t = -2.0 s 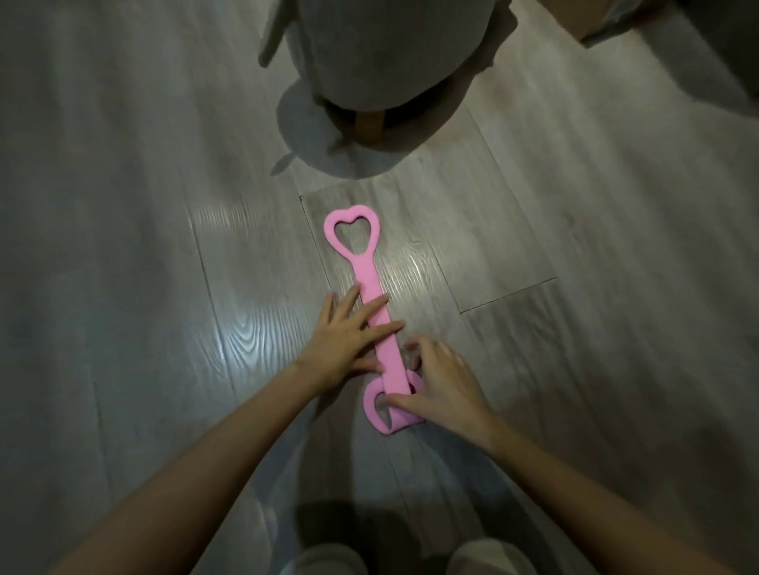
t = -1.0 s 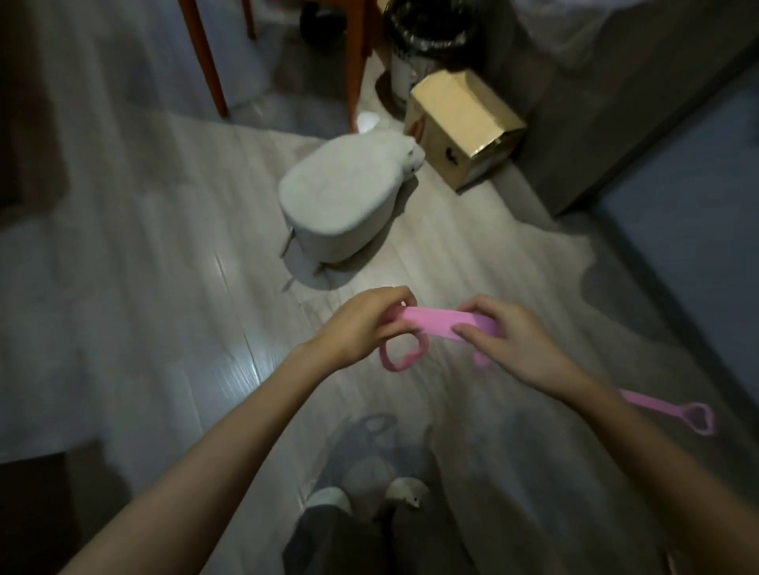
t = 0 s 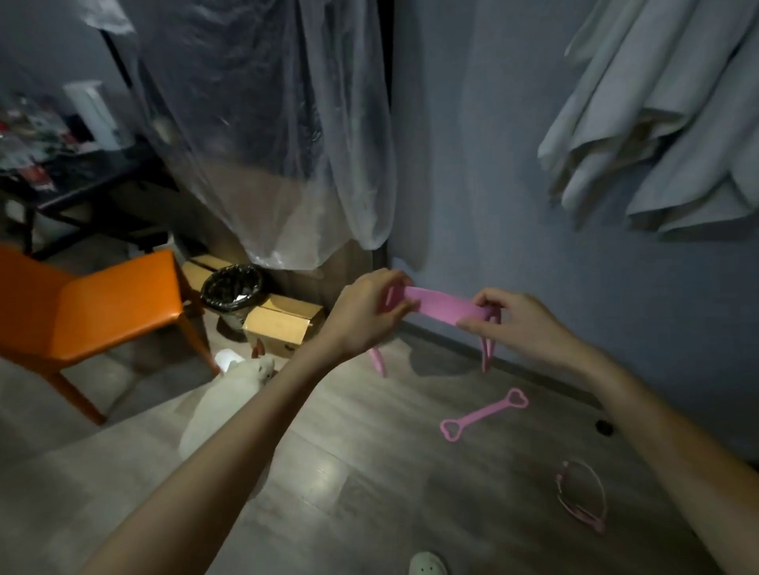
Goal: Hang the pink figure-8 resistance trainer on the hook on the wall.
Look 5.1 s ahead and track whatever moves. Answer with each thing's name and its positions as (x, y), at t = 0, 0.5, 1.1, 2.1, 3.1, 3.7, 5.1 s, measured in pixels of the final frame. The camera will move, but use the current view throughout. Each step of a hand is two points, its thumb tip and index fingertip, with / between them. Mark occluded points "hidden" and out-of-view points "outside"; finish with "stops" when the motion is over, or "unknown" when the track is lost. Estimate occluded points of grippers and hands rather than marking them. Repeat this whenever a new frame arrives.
pink figure-8 trainer with heart handles: (434, 305) (458, 211) (520, 155) outside outside outside outside
left hand: (419, 299)/(413, 296) (459, 206)/(445, 209) (531, 78)/(534, 63) outside outside outside outside
right hand: (458, 325)/(468, 320) (550, 194)/(550, 194) (536, 28)/(542, 7) outside outside outside outside

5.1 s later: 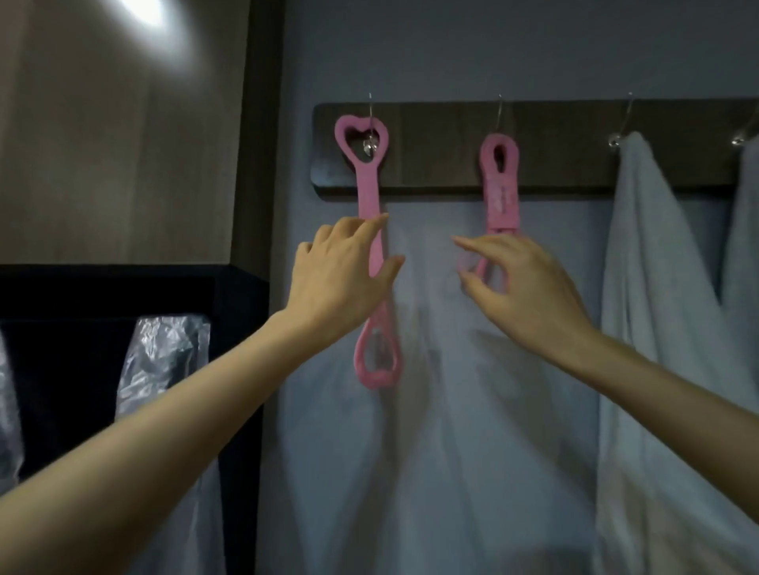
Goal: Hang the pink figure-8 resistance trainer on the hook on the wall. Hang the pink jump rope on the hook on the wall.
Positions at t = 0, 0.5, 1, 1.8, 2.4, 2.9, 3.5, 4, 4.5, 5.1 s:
left hand: (404, 250)/(384, 203) (645, 423)/(600, 342) unknown
right hand: (464, 277)/(457, 239) outside/(743, 419) unknown

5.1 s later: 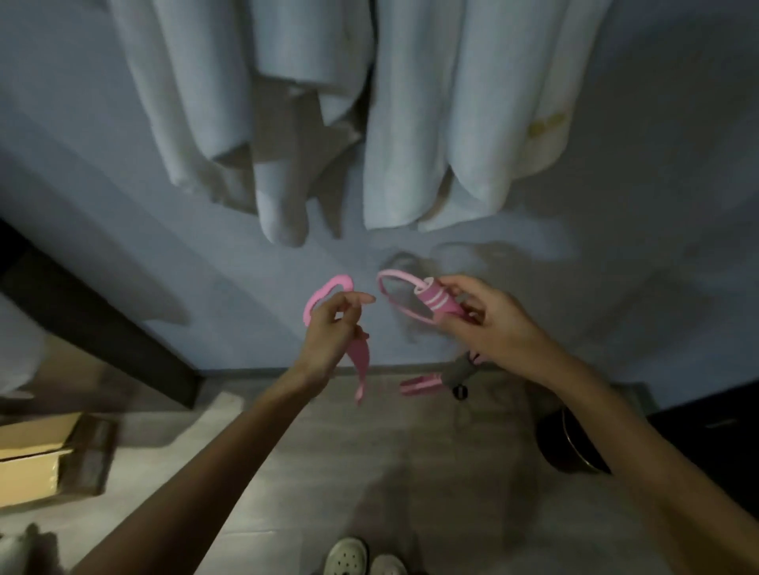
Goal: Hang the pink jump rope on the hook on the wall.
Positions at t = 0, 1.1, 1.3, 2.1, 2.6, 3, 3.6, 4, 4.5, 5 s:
pink figure-8 trainer with heart handles: (358, 350) outside outside hidden hidden hidden hidden hidden hidden hidden
pink jump rope: (441, 332) (169, 375) outside hidden hidden hidden hidden hidden hidden hidden
left hand: (356, 300)/(371, 299) outside outside unknown
right hand: (435, 317)/(426, 287) (145, 228)/(86, 138) outside unknown

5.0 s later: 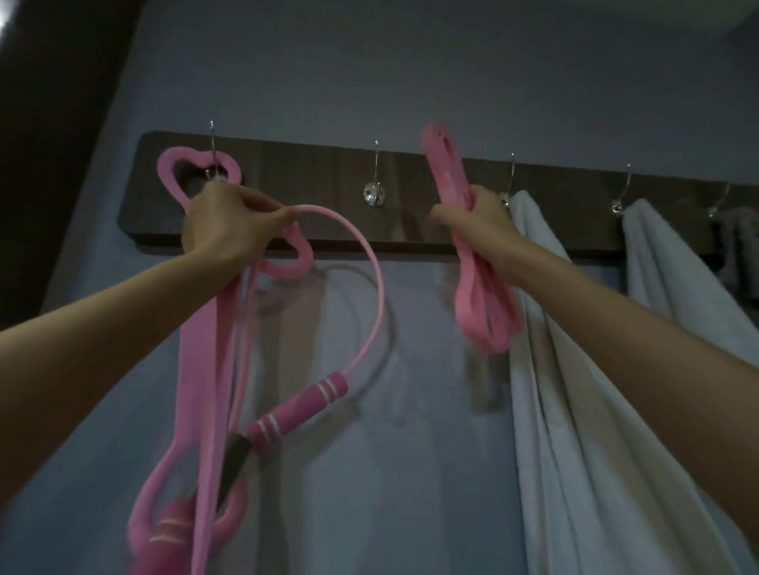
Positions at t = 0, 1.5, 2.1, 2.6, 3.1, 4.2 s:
pink figure-8 trainer with heart handles: (216, 409) (328, 314) (303, 377) (256, 413) (191, 408) (184, 546)
pink jump rope: (263, 430) (345, 278) (359, 360) (384, 386) stops
folded pink resistance band bundle: (467, 235) (426, 194) (429, 226) (442, 263) (402, 263) (380, 262)
left hand: (298, 208)/(290, 207) (348, 138)/(339, 148) (348, 189)/(340, 189) (281, 208)/(288, 209) (260, 224)/(280, 220) (256, 321)/(277, 309)
right hand: (428, 210)/(443, 201) (402, 155)/(406, 155) (397, 197)/(400, 195) (393, 199)/(424, 151) (363, 200)/(383, 169) (368, 349)/(402, 286)

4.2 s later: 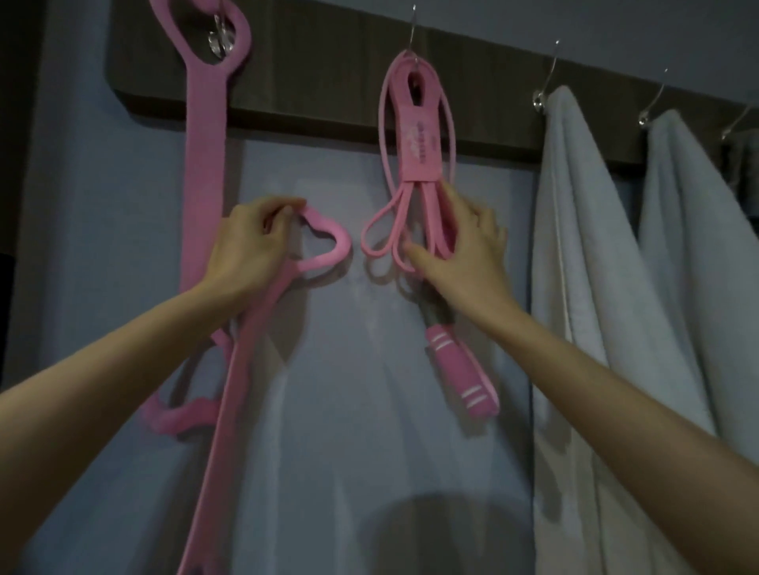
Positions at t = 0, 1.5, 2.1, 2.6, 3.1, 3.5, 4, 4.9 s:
pink figure-8 trainer with heart handles: (230, 421) (291, 544) outside outside (222, 355) (220, 257) (244, 238) (204, 246)
left hand: (284, 209)/(303, 200) (296, 288)/(311, 276) (309, 256)/(311, 260) (186, 201)/(167, 198) (172, 46)/(162, 57) (196, 3)/(187, 8) (199, 23)/(185, 29) (231, 177)/(189, 132)
right hand: (406, 242)/(442, 177) (410, 341)/(418, 279) (407, 305)/(393, 270) (276, 217)/(269, 226) (235, 26)/(231, 35) (260, 14)/(248, 6) (251, 25)/(265, 32) (232, 167)/(234, 126)

